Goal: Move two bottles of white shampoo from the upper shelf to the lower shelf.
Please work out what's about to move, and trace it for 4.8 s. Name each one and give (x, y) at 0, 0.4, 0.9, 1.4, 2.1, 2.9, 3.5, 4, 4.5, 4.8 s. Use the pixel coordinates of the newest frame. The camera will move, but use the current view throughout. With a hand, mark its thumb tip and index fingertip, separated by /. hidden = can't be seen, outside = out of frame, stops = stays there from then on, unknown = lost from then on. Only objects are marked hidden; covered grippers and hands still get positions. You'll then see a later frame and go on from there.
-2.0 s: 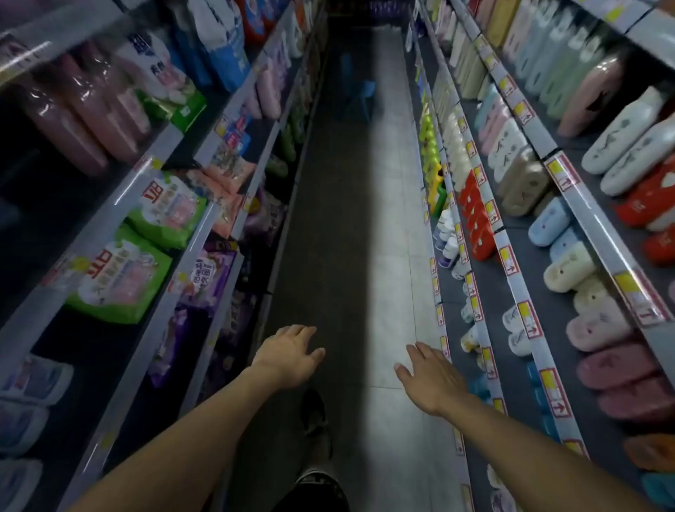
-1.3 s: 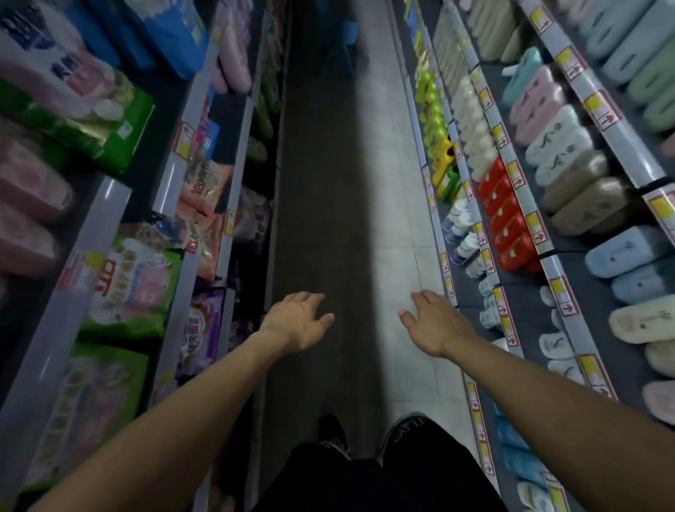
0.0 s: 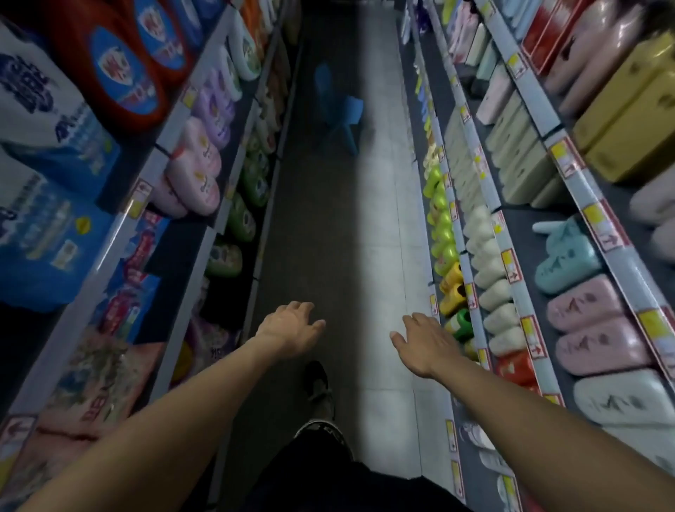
left hand: (323, 320)/(309, 302) (302, 229)/(293, 224) (302, 170)/(294, 170) (323, 112)/(313, 115) (332, 61)/(325, 66) (350, 24)/(344, 30) (388, 4)/(380, 11) outside outside outside
right hand: (394, 331)/(407, 319) (366, 236)/(381, 234) (360, 173)/(372, 174) (374, 118)/(382, 122) (374, 66)/(383, 73) (383, 23)/(391, 31) (416, 9)/(423, 23) unknown

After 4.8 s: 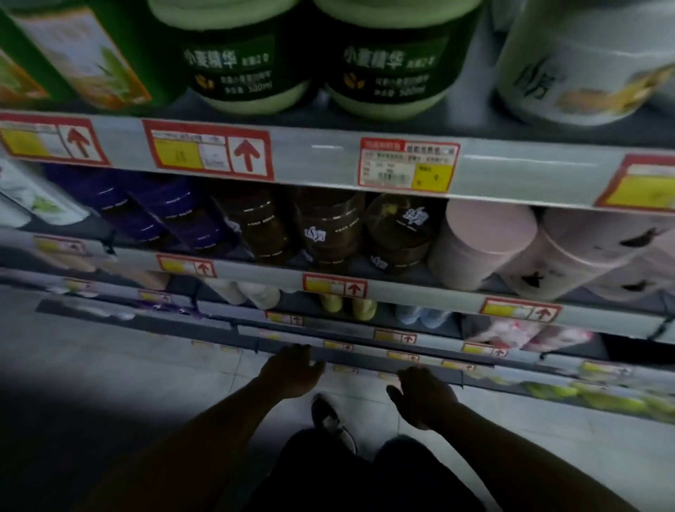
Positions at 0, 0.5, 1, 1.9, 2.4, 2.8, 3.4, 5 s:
white pump shampoo bottle: (226, 290) (226, 290) (226, 290) (226, 290) (226, 290) (226, 290) (226, 290) (212, 296)
left hand: (324, 360)/(310, 348) (323, 396)/(311, 380) (330, 380)/(324, 371) (319, 381)/(315, 371) (304, 356)/(303, 346) (302, 339)/(299, 320) (269, 336)/(271, 317) (237, 311)/(206, 296)
right hand: (389, 384)/(400, 371) (386, 410)/(397, 398) (350, 386)/(358, 376) (335, 389)/(345, 373) (312, 386)/(323, 361) (299, 362)/(300, 342) (284, 357)/(286, 338) unknown

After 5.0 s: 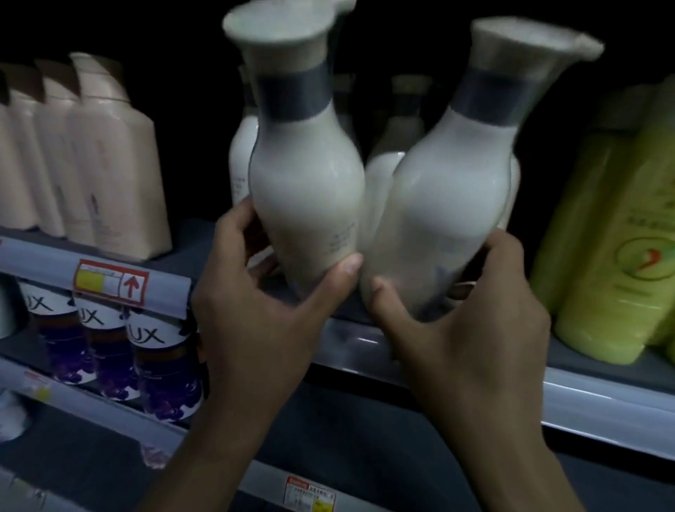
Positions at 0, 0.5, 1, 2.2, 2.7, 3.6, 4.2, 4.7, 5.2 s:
white pump shampoo bottle: (304, 174) (258, 332) (208, 507) (312, 391) (307, 394) (287, 359) (285, 360) (280, 382) (280, 382)
white pump shampoo bottle: hidden hidden outside (365, 406) (361, 409) (330, 368) (327, 368) (325, 393) (325, 393)

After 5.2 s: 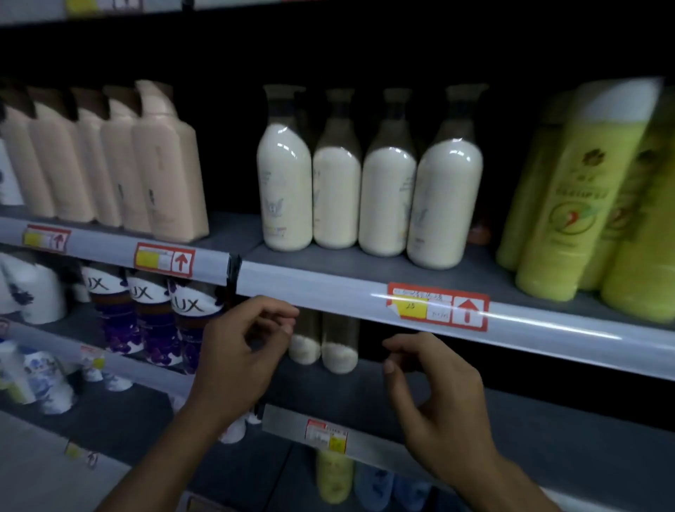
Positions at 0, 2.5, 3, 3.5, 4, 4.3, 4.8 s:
white pump shampoo bottle: (387, 185) hidden hidden hidden (245, 430) (259, 395) (279, 344)
white pump shampoo bottle: (446, 190) hidden hidden hidden (337, 419) (350, 387) (388, 355)

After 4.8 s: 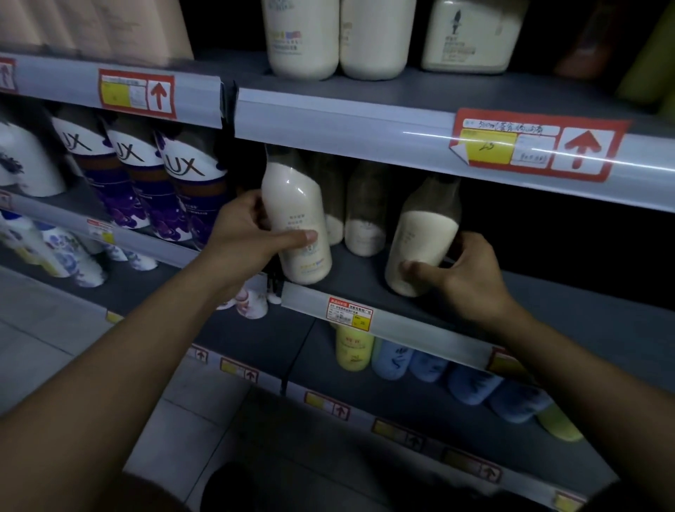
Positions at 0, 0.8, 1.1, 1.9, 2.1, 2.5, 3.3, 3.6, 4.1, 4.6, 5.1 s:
white pump shampoo bottle: (423, 239) (418, 222) (416, 220) (414, 219) (413, 219) (413, 222) (402, 220) stops
white pump shampoo bottle: (302, 38) (302, 38) (302, 38) (302, 38) (302, 38) (302, 38) (302, 38) (302, 38) outside outside outside
white pump shampoo bottle: (376, 38) (376, 38) (376, 38) (376, 38) (376, 38) (376, 38) (376, 38) (376, 38) outside outside outside
left hand: (309, 241)/(290, 206) (330, 234)/(288, 195) (325, 236)/(286, 197) (321, 236)/(284, 195) (319, 236)/(283, 196) (301, 228)/(275, 188) (205, 101)/(219, 106) (267, 30)/outside outside outside outside
right hand: (403, 267)/(425, 244) (402, 241)/(417, 246) (402, 236)/(419, 249) (401, 243)/(417, 235) (402, 243)/(419, 239) (410, 244)/(432, 255) (421, 159)/(405, 144) (415, 30)/outside (328, 19)/(396, 6) (337, 12)/outside outside

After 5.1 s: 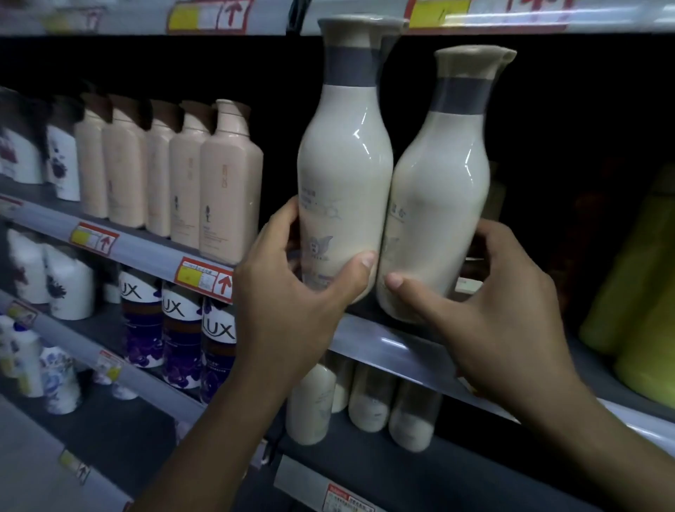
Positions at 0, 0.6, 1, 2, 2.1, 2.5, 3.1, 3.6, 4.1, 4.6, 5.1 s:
white pump shampoo bottle: (344, 174) (302, 336) (314, 433) (363, 418) (365, 417) (371, 419) (366, 412) (363, 408) (356, 401) stops
white pump shampoo bottle: (438, 201) (408, 331) (400, 444) (417, 424) (419, 422) (419, 424) (413, 419) (412, 415) (403, 410) stops
left hand: (364, 252)/(319, 203) (334, 443)/(302, 338) outside/(306, 402) (371, 470)/(349, 414) (374, 462)/(352, 411) (382, 458)/(358, 409) (378, 458)/(352, 417) (375, 452)/(339, 424) (366, 443)/(334, 421) (364, 444)/(333, 425) (353, 448)/(340, 430)
right hand: (390, 282)/(441, 222) (366, 461)/(416, 330) outside/(413, 406) (397, 487)/(436, 437) (398, 477)/(437, 432) (397, 478)/(437, 432) (394, 477)/(435, 428) (394, 473)/(436, 434) (387, 469)/(427, 430) stops

